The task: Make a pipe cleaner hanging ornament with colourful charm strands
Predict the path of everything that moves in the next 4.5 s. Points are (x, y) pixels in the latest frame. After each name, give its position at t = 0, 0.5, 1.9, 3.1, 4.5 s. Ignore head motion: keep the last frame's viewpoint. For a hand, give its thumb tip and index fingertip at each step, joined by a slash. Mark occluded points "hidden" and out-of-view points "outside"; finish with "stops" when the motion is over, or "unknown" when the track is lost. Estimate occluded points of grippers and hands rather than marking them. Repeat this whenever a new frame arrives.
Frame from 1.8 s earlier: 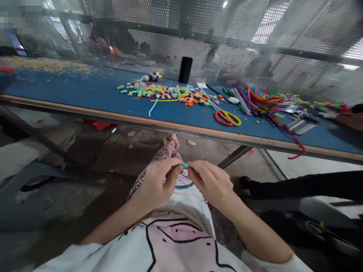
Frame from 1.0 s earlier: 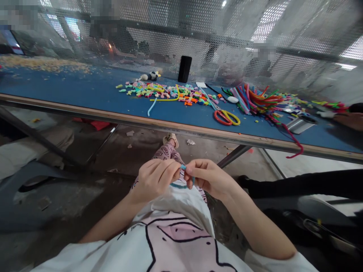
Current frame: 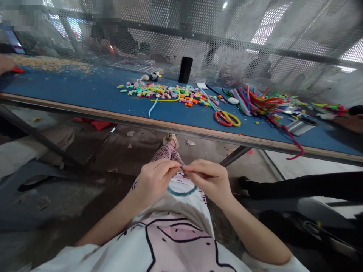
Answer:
blue pipe cleaner ring: (182, 183) (182, 176) (180, 163) (180, 164) (178, 150)
left hand: (178, 168)/(182, 167) (180, 165)/(181, 162) (180, 157)/(180, 154) (175, 152)/(174, 158) (166, 144)/(175, 143)
right hand: (188, 171)/(181, 169) (187, 166)/(184, 164) (190, 164)/(189, 166) (195, 151)/(187, 159) (190, 151)/(188, 150)

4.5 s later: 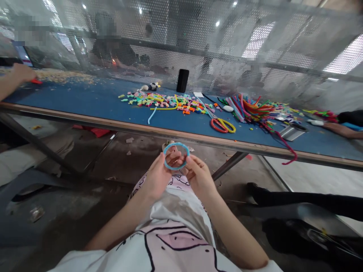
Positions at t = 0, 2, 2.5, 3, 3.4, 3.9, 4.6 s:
blue pipe cleaner ring: (176, 156) (157, 106) (175, 92) (174, 88) (174, 86) hidden hidden
light blue pipe cleaner strand: (152, 114) (152, 114) (152, 114) (152, 114) (152, 114) (152, 114) (181, 85)
left hand: (165, 150)/(174, 150) (206, 90)/(209, 91) unknown
right hand: (188, 158)/(186, 157) (163, 114)/(166, 116) (178, 99)/(181, 102) (177, 110)/(175, 91) (185, 100)/(185, 97) (177, 106)/(174, 106) (181, 95)/(178, 95)

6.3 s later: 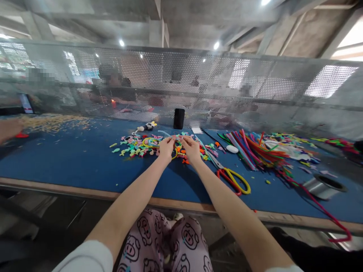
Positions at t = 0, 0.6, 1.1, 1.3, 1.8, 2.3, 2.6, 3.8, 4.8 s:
light blue pipe cleaner strand: (167, 134) (169, 138) (170, 134) (170, 134) (172, 136) (172, 136) (172, 137) (178, 135) (183, 136)
right hand: (179, 140)/(178, 138) (184, 138)/(186, 140) (181, 140)/(186, 140) (181, 139)/(184, 139) (183, 140)/(186, 142) (180, 143)/(184, 141) stops

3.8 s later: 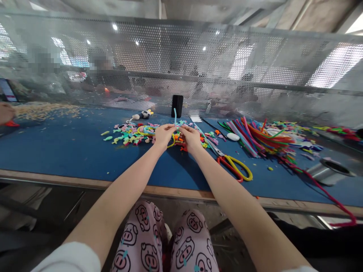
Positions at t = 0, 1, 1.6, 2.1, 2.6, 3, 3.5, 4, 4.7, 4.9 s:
light blue pipe cleaner strand: (175, 118) (181, 118) (184, 120) (187, 120) (179, 118) (178, 119) (182, 119) (183, 120) (187, 123) (182, 124)

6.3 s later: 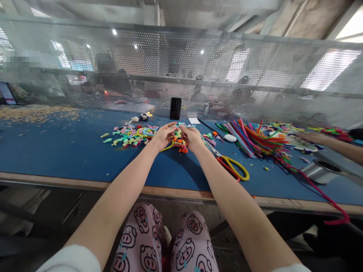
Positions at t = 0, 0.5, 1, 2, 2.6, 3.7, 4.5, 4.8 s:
light blue pipe cleaner strand: (179, 125) (179, 126) (180, 125) (176, 119) (183, 121) (178, 129) stops

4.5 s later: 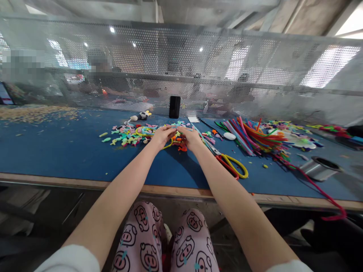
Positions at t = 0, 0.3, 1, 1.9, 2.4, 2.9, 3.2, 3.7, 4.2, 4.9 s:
left hand: (178, 130)/(175, 128) (180, 130)/(178, 127) (177, 129)/(174, 127) (176, 129)/(177, 131) (176, 128)/(175, 131) (176, 130)/(175, 130) (174, 132)/(174, 133) (173, 133)/(175, 135) (175, 134)/(176, 137) (181, 129)/(177, 131)

